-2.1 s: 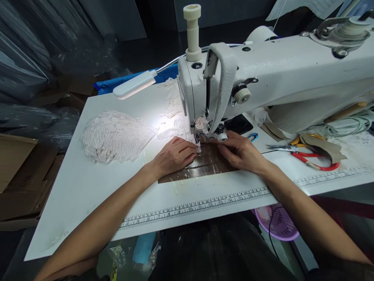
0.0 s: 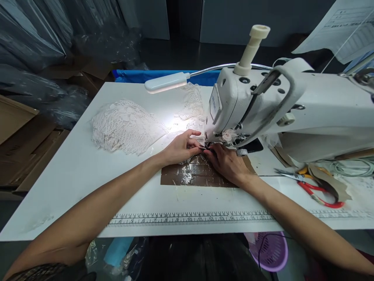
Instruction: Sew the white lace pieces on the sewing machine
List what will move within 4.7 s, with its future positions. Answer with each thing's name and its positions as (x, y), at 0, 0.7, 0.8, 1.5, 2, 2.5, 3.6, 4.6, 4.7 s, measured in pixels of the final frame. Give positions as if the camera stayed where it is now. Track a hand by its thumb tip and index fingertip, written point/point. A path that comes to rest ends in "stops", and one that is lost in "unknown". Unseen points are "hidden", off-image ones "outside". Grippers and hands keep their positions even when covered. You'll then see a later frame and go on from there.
blue thread snips: (206, 148) (226, 153) (230, 154) (256, 160) stops
white lace piece: (193, 142) (199, 150) (199, 151) (201, 147) (200, 144) (203, 144) (200, 142) (196, 138) (195, 137)
left hand: (201, 150)/(203, 139) (203, 162)/(202, 157) (202, 165)/(203, 160) (202, 157)/(204, 159) (205, 160)/(206, 160) (204, 160)/(206, 162) (204, 168)/(207, 165) (201, 163)/(204, 159) (202, 163)/(204, 158)
right hand: (207, 152)/(209, 150) (231, 157)/(232, 159) (236, 155)/(235, 156) (218, 162)/(209, 154) (217, 164)/(208, 157) (223, 160)/(215, 154) (219, 165)/(208, 159) (213, 163)/(207, 156) (213, 162)/(207, 156)

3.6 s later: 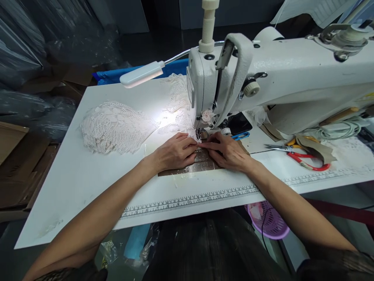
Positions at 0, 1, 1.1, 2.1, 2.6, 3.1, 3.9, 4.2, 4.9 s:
white lace piece: (187, 131) (184, 128) (184, 127) (182, 124) (179, 114) (186, 106) (183, 119) stops
white lace piece: hidden hidden hidden hidden hidden hidden (129, 134) (149, 147) (165, 165)
left hand: (196, 155)/(199, 152) (193, 151)/(196, 147) (193, 151)/(195, 146) (194, 148)/(197, 138) (188, 129)/(191, 131) (192, 111)/(195, 108) (132, 142)/(133, 149) (149, 154)/(149, 159) (157, 149)/(158, 152)
right hand: (210, 150)/(199, 146) (204, 149)/(198, 144) (204, 148)/(199, 143) (219, 137)/(217, 134) (216, 146)/(213, 140) (213, 150)/(209, 144) (215, 148)/(211, 142) (215, 147)/(211, 142) (211, 151)/(205, 147)

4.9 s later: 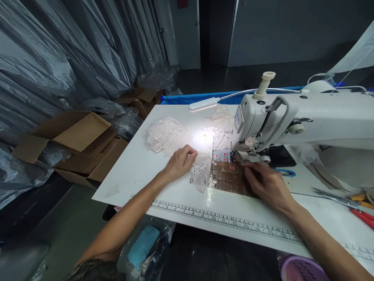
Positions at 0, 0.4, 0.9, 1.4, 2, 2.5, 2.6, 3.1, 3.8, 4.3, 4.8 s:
white lace piece: (200, 172) (219, 199) (219, 182) (219, 182) (219, 183) (219, 183) (219, 183) (219, 183) (219, 182) (219, 183) (222, 179)
sheer white mesh piece: hidden hidden hidden (174, 146) (173, 178) stops
stack of white lace pieces: (168, 135) (168, 135) (168, 135) (168, 135) (168, 135) (171, 129) (165, 119) (163, 132) (152, 116) (165, 137) (178, 131)
left hand: (198, 157)/(197, 160) (229, 189)/(233, 184) (182, 145)/(179, 147) (180, 142)/(179, 147) (181, 157)/(181, 160) (168, 121)/(168, 125) (159, 109)/(159, 114) (185, 139)/(182, 141) (155, 111)/(152, 113) (174, 129)/(166, 120) (189, 132)/(180, 118)
right hand: (246, 173)/(240, 168) (228, 195)/(216, 179) (233, 169)/(229, 171) (234, 170)/(229, 171) (235, 171)/(230, 170) (234, 171)/(229, 170) (234, 172)/(229, 169) (234, 172)/(229, 170) (233, 173)/(230, 171) (233, 172)/(229, 170) (240, 167)/(242, 177)

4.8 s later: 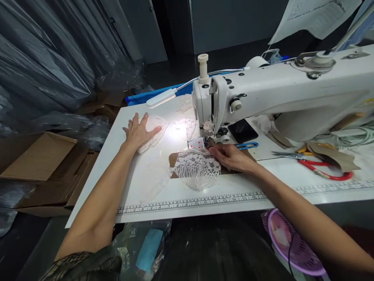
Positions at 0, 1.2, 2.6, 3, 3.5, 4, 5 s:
white lace piece: (198, 168) (198, 164) (201, 160) (201, 160) (202, 161) (202, 161) (200, 156)
left hand: (160, 130)/(147, 118) (200, 160)/(204, 156) (203, 162)/(205, 163) (203, 162)/(205, 163) (200, 159)/(202, 157) (202, 161)/(204, 154) (202, 154)/(206, 148)
right hand: (211, 152)/(215, 161) (210, 162)/(208, 159) (218, 154)/(210, 150) (218, 159)/(207, 156) (215, 165)/(206, 163) (214, 165)/(206, 163) (213, 161)/(204, 156)

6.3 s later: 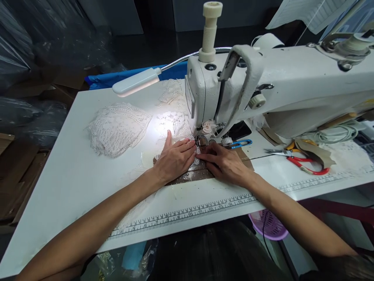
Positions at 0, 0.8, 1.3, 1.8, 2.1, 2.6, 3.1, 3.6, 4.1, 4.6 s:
blue thread snips: (239, 144) (239, 144) (239, 144) (238, 146) (229, 158) (200, 147) (194, 143) (218, 143) (242, 143) (242, 143)
white lace piece: (191, 148) (187, 140) (189, 145) (186, 139) (186, 141) (181, 143) (180, 142) (183, 144) (189, 148) (188, 149)
left hand: (195, 155)/(200, 151) (197, 149)/(198, 144) (191, 153)/(190, 152) (189, 156)/(198, 159) (198, 150)/(194, 144) (194, 148)/(188, 139) (190, 148)/(188, 136) (192, 156)/(191, 146) (198, 152)/(196, 148) (196, 152)/(195, 152)
right hand: (206, 163)/(196, 157) (214, 152)/(205, 145) (223, 147)/(216, 144) (238, 151)/(234, 148) (226, 160)/(225, 158) (203, 148)/(209, 149) (195, 147)/(201, 145) (207, 149)/(210, 152) (215, 147)/(213, 150) (209, 149)/(206, 149)

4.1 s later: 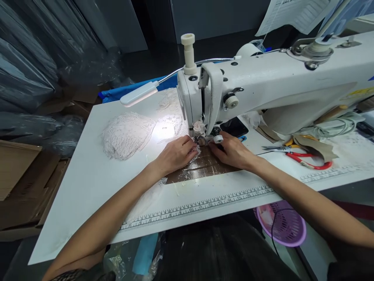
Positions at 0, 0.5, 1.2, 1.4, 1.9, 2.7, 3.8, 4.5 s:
white lace piece: (188, 148) (188, 149) (188, 149) (187, 148) (189, 145) (185, 142) (182, 137) (179, 133)
left hand: (196, 151)/(195, 148) (195, 151)/(194, 152) (194, 151)/(195, 153) (194, 152)/(195, 153) (195, 155)/(195, 156) (194, 159)/(195, 157) (196, 157)/(193, 146) (196, 155)/(192, 146)
right hand: (212, 146)/(211, 149) (207, 148)/(204, 149) (208, 151)/(199, 148) (212, 147)/(205, 150) (209, 152)/(199, 149) (205, 159)/(197, 155) (210, 139)/(211, 147) (218, 143)/(213, 143)

